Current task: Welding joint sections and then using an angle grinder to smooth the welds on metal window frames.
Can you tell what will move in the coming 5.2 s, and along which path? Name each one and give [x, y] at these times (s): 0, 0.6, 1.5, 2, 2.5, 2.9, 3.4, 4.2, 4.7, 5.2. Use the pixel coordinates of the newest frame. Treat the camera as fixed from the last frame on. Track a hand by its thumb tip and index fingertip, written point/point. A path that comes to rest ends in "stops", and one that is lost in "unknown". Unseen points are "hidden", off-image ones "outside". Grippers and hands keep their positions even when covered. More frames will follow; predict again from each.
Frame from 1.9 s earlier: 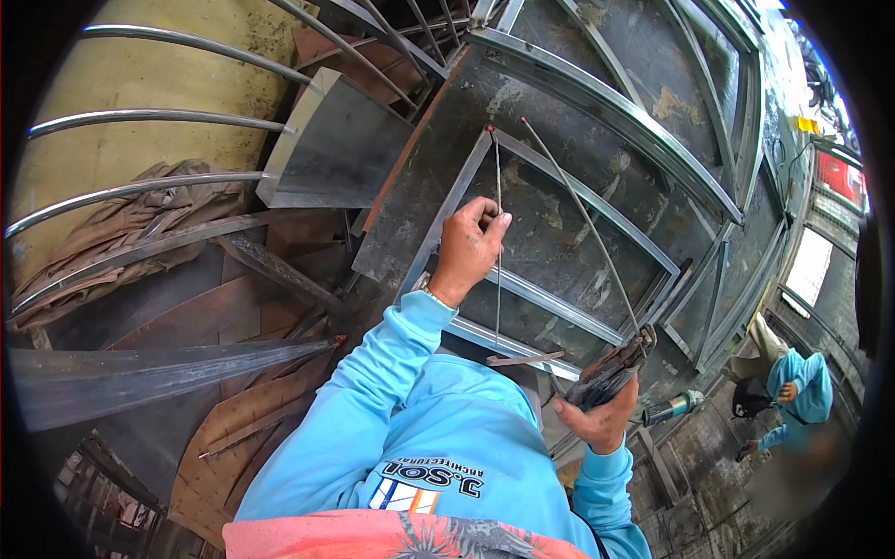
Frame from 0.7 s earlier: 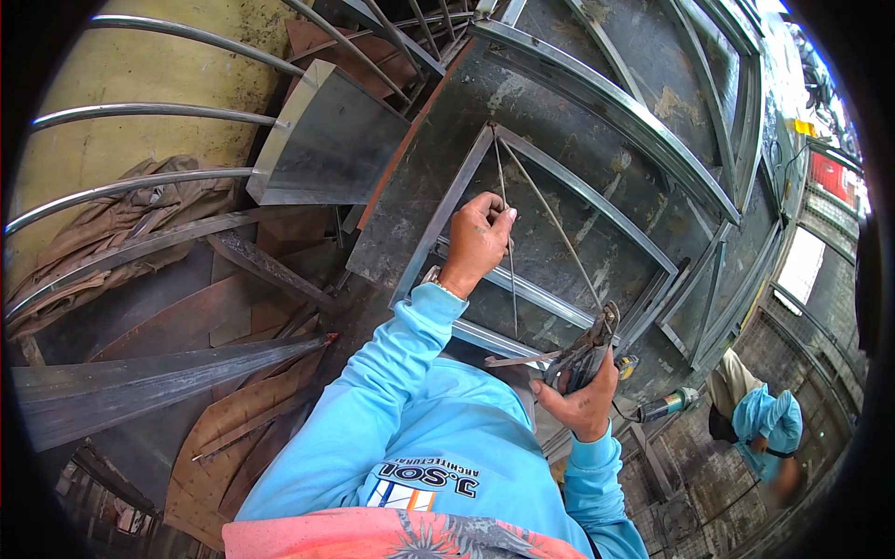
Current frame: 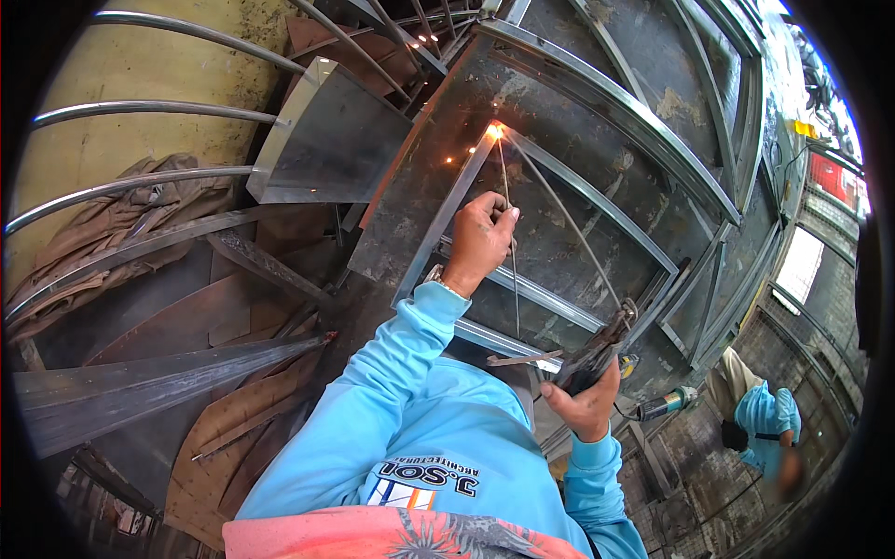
electrode holder with clamped welding electrode: [594, 355] [581, 358] [606, 369] [597, 364] [590, 359] [586, 360] [581, 358] [597, 364] [588, 359] [586, 357]
right hand: [540, 381]/[586, 334] [528, 380]/[575, 339] [542, 396]/[586, 352] [539, 388]/[582, 352] [535, 387]/[579, 341] [533, 384]/[577, 341] [531, 384]/[573, 340] [533, 387]/[580, 348] [533, 384]/[576, 342] [534, 382]/[577, 338]

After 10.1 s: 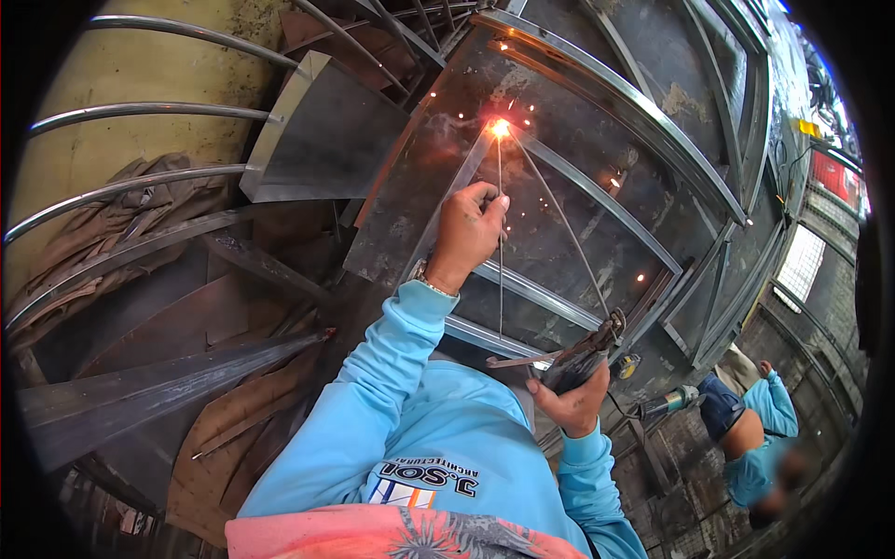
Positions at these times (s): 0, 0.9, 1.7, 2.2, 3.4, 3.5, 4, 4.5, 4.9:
electrode holder with clamped welding electrode: [583, 358] [607, 369] [617, 430] [610, 436] [594, 404] [594, 403] [595, 402] [598, 412] [596, 404]
thin loose filler rod: [501, 233] [483, 231] [440, 199] [597, 244] [608, 354] stops
left hand: [507, 199]/[505, 205] [494, 189]/[498, 196] [465, 156]/[466, 162] [594, 250]/[590, 240] [600, 404]/[595, 365] [599, 404]/[595, 366] [601, 403]/[596, 365] stops
right hand: [529, 382]/[569, 346] [547, 386]/[587, 355] [586, 430]/[612, 419] [591, 432]/[611, 423] [571, 393]/[596, 389] [571, 393]/[596, 388] [576, 393]/[596, 388] [573, 395]/[595, 398] [571, 393]/[598, 388]

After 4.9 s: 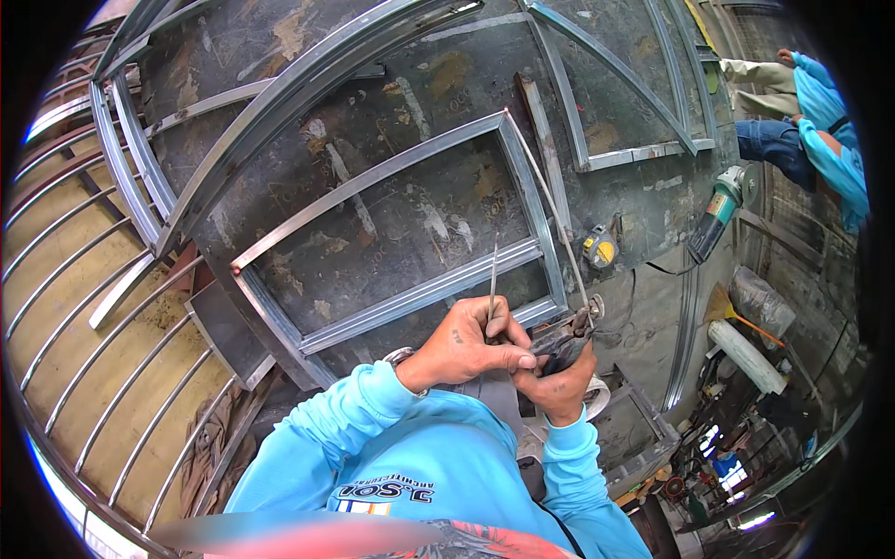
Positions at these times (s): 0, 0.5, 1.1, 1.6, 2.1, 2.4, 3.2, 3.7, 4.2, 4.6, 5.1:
electrode holder with clamped welding electrode: [564, 345] [564, 345] [564, 356] [562, 360] [560, 357] [567, 366] [561, 356] [561, 357] [554, 356] [570, 366] [561, 360]
thin loose filler rod: [491, 310] [492, 310] [506, 323] [500, 326] [498, 321] [503, 332] [498, 323] [498, 324] [471, 306] [478, 324] [491, 337]
left hand: [532, 358]/[484, 333] [531, 360]/[487, 332] [531, 368]/[504, 339] [533, 375]/[500, 348] [531, 371]/[497, 347] [536, 381]/[498, 356] [531, 368]/[495, 347] [533, 367]/[496, 345] [516, 349]/[475, 335] [518, 372]/[475, 352] [531, 373]/[485, 361]
right hand: [513, 362]/[556, 324] [514, 360]/[554, 330] [510, 374]/[554, 329] [511, 377]/[554, 329] [510, 377]/[552, 332] [510, 380]/[547, 350] [511, 372]/[547, 333] [512, 370]/[549, 331] [512, 376]/[546, 344] [516, 381]/[556, 345] [513, 372]/[547, 338]

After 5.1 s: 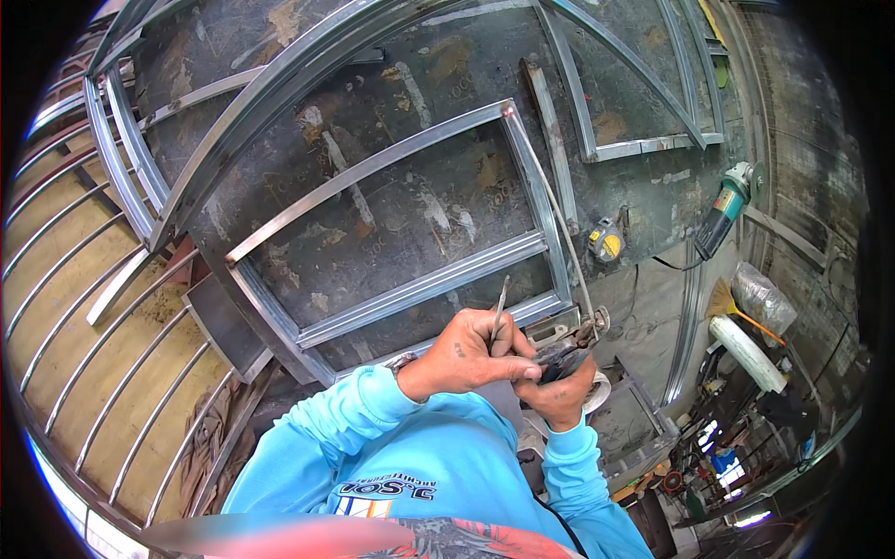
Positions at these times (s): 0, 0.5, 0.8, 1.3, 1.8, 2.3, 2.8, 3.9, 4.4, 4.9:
electrode holder with clamped welding electrode: [565, 356] [565, 354] [570, 368] [596, 413] [567, 438] [559, 442] stops
thin loose filler rod: [494, 333] [494, 332] [496, 334] [431, 312] [532, 433] [526, 439] [520, 436] [526, 420] [527, 434] [526, 433]
left hand: [534, 371]/[487, 358] [532, 371]/[487, 361] [533, 375]/[490, 361] [442, 319]/[461, 322] [541, 444]/[546, 433] [545, 458]/[548, 448] [541, 455]/[543, 446] [544, 448]/[547, 423] [543, 455]/[543, 447] [541, 454]/[543, 446]
right hand: [515, 369]/[551, 333] [513, 377]/[556, 336] [514, 379]/[550, 344] [541, 421]/[583, 395] [535, 447]/[565, 422] [528, 449]/[558, 428] [522, 447]/[554, 423] [520, 446]/[550, 430] [522, 447]/[553, 426] [523, 447]/[554, 423]

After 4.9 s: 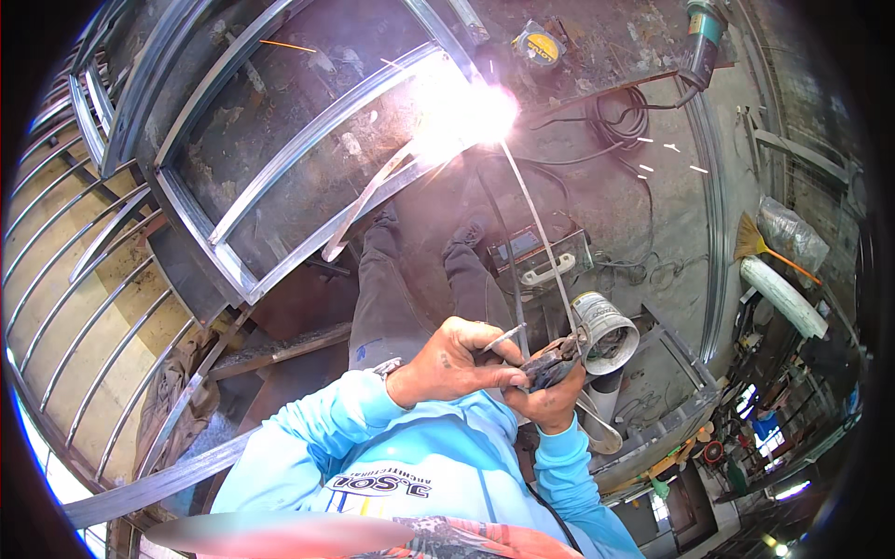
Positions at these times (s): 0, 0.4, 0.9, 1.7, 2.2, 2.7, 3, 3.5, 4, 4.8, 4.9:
electrode holder with clamped welding electrode: [550, 366] [562, 370] [548, 366] [546, 361] [545, 368] [556, 363] [496, 339] [438, 359] [433, 358] [442, 351] [442, 350]
thin loose filler rod: [489, 347] [480, 293] [490, 338] [490, 337] [489, 352] [496, 347] [408, 358] [386, 387] [388, 385] [383, 393] [384, 393]
left hand: [519, 382]/[521, 369] [508, 325]/[511, 298] [516, 378]/[509, 368] [519, 375]/[517, 365] [518, 381]/[521, 365] [522, 385]/[524, 367] [447, 396]/[444, 372] [415, 409]/[405, 391] [414, 404]/[403, 389] [407, 410]/[395, 393] [407, 409]/[396, 393]
right hand: [500, 380]/[544, 341] [503, 382]/[538, 364] [496, 379]/[535, 351] [495, 375]/[533, 351] [496, 379]/[536, 352] [502, 377]/[534, 358] [455, 385]/[481, 327] [431, 400]/[427, 343] [431, 395]/[422, 344] [437, 392]/[436, 341] [438, 392]/[434, 337]

